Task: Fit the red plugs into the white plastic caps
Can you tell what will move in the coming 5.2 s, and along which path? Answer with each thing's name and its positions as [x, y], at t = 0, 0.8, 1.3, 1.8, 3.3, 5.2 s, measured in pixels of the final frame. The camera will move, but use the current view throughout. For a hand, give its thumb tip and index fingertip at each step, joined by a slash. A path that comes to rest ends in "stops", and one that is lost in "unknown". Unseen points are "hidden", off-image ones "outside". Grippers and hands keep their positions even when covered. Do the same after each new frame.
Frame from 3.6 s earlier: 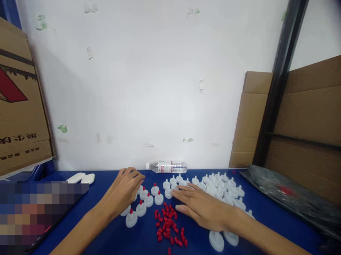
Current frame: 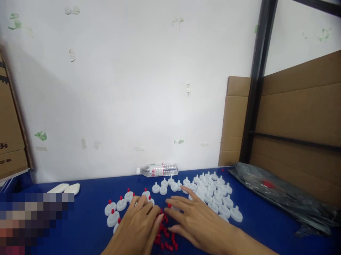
small red plug: [169, 205] [173, 198] stops
left hand: [157, 216]/[161, 223] [145, 209]/[148, 217] [146, 218]/[147, 226] [145, 222]/[145, 226] [169, 230]/[172, 231] [160, 234]/[158, 244]
right hand: [170, 230]/[165, 215] [180, 213]/[190, 217] [178, 228]/[188, 226] [187, 222]/[177, 215] [177, 227]/[165, 219] unknown

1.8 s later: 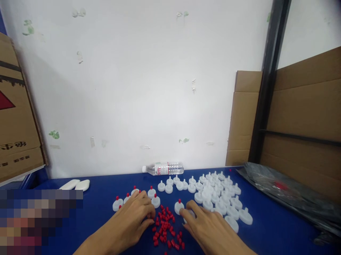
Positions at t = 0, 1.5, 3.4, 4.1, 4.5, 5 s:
small red plug: hidden hidden [167, 219] [145, 210] stops
left hand: [151, 219]/[151, 223] [174, 229]/[178, 230] [166, 232]/[163, 242] [145, 209]/[147, 214] [150, 191]/[156, 191] [165, 179]/[163, 180]
right hand: [192, 221]/[182, 214] [183, 226]/[170, 217] unknown

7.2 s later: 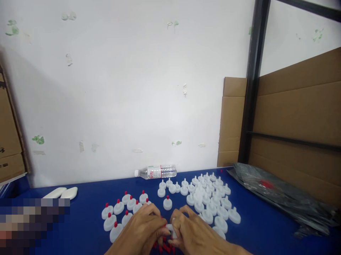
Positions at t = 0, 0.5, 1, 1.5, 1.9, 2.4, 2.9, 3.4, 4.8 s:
white plastic cap: [172, 231] [155, 202] [138, 207] [145, 211] stops
white plastic cap: [191, 200] [188, 203] [185, 205] [182, 208] [183, 212] [174, 209] [173, 226] [173, 229] [176, 217]
small red plug: hidden hidden hidden hidden hidden hidden [163, 225] [165, 224] [166, 217]
left hand: [169, 227]/[160, 244] [153, 197]/[152, 207] [143, 199]/[143, 208] [144, 206]/[149, 206] [148, 248]/[150, 242] [150, 248]/[153, 249] [165, 227]/[164, 227] [165, 224]/[168, 228] [163, 218]/[169, 223]
right hand: [166, 238]/[174, 238] [179, 220]/[170, 209] [188, 199]/[184, 198] [184, 208]/[179, 208] [186, 214]/[182, 215] [181, 214]/[172, 214] [187, 237]/[166, 235] [181, 239]/[164, 241] [176, 227]/[172, 225]

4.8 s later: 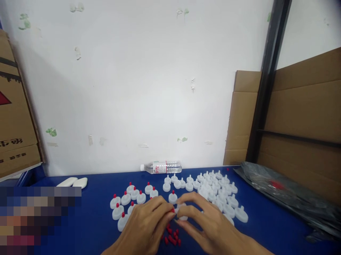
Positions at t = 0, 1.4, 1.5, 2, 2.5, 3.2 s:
white plastic cap: hidden [200, 195] [199, 194] [193, 196] [183, 207] [182, 211]
small red plug: [173, 210] [180, 201] [180, 201] [180, 201] hidden hidden
left hand: [170, 211]/[176, 217] [161, 211]/[160, 217] [161, 212]/[160, 218] [160, 200]/[164, 203] [169, 216]/[180, 211] [178, 221]/[176, 216]
right hand: [183, 220]/[178, 218] [204, 196]/[200, 195] [204, 198]/[200, 197] [204, 197]/[186, 189] [187, 209]/[174, 199] [186, 217]/[176, 210]

